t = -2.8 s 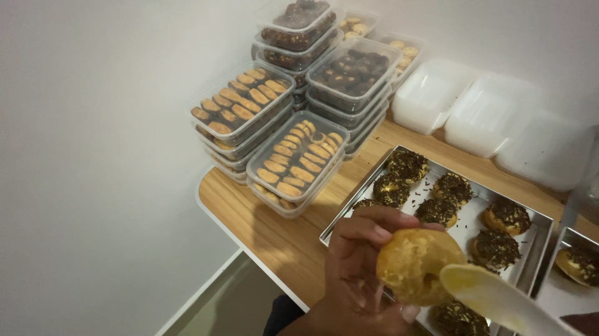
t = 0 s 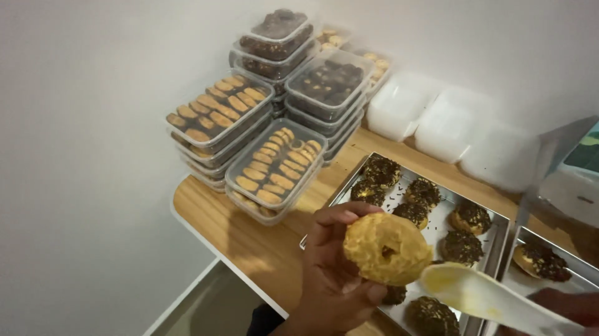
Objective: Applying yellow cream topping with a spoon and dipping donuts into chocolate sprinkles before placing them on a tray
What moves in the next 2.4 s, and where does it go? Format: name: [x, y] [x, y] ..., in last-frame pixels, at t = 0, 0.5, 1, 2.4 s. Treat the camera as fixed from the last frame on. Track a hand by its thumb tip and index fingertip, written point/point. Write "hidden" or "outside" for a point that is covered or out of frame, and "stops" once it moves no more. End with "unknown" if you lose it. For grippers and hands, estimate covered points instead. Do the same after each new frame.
donut with yellow cream: [387, 249] [402, 251] outside outside
left hand: [379, 290]/[352, 225] [399, 291]/[370, 224] outside outside

